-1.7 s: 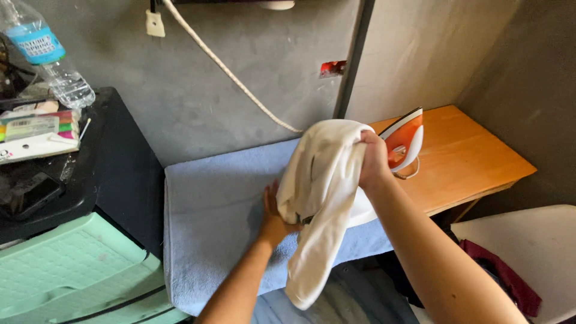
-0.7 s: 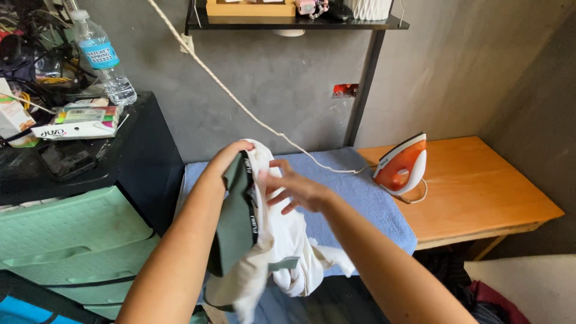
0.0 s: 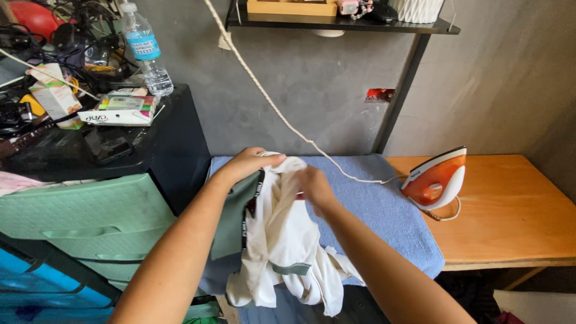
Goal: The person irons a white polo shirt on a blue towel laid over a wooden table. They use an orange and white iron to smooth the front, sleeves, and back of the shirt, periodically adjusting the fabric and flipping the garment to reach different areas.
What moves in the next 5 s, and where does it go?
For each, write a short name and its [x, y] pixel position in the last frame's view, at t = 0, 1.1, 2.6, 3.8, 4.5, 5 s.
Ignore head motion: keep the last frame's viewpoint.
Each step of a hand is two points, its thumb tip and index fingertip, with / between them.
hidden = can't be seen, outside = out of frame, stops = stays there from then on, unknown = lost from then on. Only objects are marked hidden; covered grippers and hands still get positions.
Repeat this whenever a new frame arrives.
white polo shirt with green trim: [279, 234] [286, 225] [278, 241] [309, 204] [312, 216] [299, 229]
left hand: [282, 159]/[273, 165] [244, 160]/[235, 166] [248, 178]/[240, 181] [272, 157]/[268, 155] [265, 189]/[249, 186] [232, 215]/[216, 239]
right hand: [298, 172]/[293, 175] [340, 186]/[337, 174] [357, 208]/[369, 188] [379, 183]/[378, 181] [372, 209]/[378, 201] [351, 240]/[359, 232]

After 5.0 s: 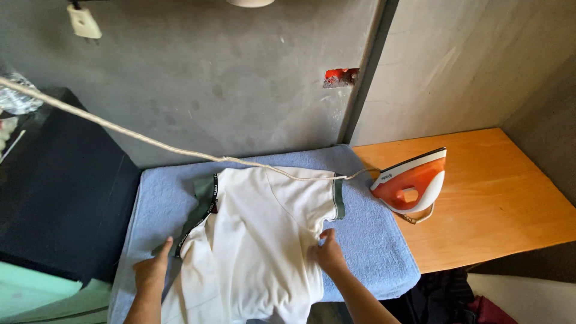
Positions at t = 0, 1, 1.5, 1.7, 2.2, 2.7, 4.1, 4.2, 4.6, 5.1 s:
white polo shirt with green trim: [256, 238] [262, 248] [264, 238] [264, 234] [247, 247] [247, 247] [255, 248] stops
orange and white iron: [412, 184] [412, 184] [412, 184] [412, 184] [415, 175] [373, 216] [320, 212] [319, 212] [333, 218] [339, 218]
left hand: [172, 239]/[159, 266] [215, 210]/[215, 205] [298, 219]/[301, 204] [320, 224]/[323, 211] [327, 226]/[321, 213] [293, 193]/[291, 179] [246, 192]/[238, 193] [245, 186]/[237, 187] [241, 185]/[247, 179] [278, 202]/[278, 186]
right hand: [314, 248]/[323, 237] [349, 235]/[351, 229] [353, 241]/[359, 247] [382, 229]/[391, 233] [413, 194]/[422, 183] [361, 223]/[366, 207] [314, 221]/[320, 208] [306, 214]/[317, 205] [322, 220]/[333, 208] [329, 212]/[345, 208]

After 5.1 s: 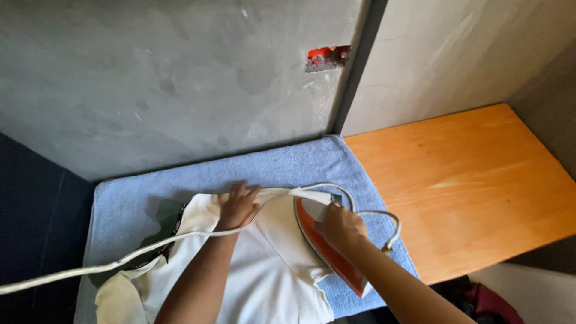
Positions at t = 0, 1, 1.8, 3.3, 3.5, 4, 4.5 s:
white polo shirt with green trim: [234, 265] [236, 266] [231, 266] [224, 273] [222, 280] stops
orange and white iron: [328, 241] [341, 240] [291, 224] [285, 222] [284, 226] [298, 227] [303, 229]
left hand: [259, 205]/[258, 187] [192, 231]/[162, 218] [158, 207]/[147, 209] [170, 267]/[178, 245] [176, 294]/[174, 277] [150, 305]/[151, 280] [147, 308]/[135, 292]
right hand: [317, 224]/[334, 217] [329, 235]/[335, 217] [277, 216]/[288, 201] [273, 220]/[279, 203] [284, 233]/[277, 210] [297, 234]/[289, 212] [300, 235]/[297, 212]

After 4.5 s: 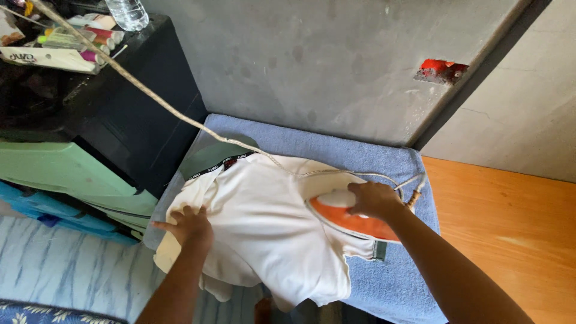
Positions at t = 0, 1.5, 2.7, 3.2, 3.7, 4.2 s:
white polo shirt with green trim: [265, 225] [278, 226] [278, 226] [282, 219] [277, 210] [277, 210]
orange and white iron: [354, 212] [344, 208] [337, 197] [333, 219] [322, 211] [310, 198]
left hand: [206, 218]/[202, 203] [263, 154]/[258, 127] [281, 193]/[288, 176] [301, 170]/[298, 162] [283, 174]/[283, 163] [281, 165]/[280, 155]
right hand: [349, 216]/[353, 197] [338, 215]/[346, 195] [328, 197]/[341, 183] [329, 235]/[327, 206] [310, 198]/[330, 195] [299, 181]/[319, 182]

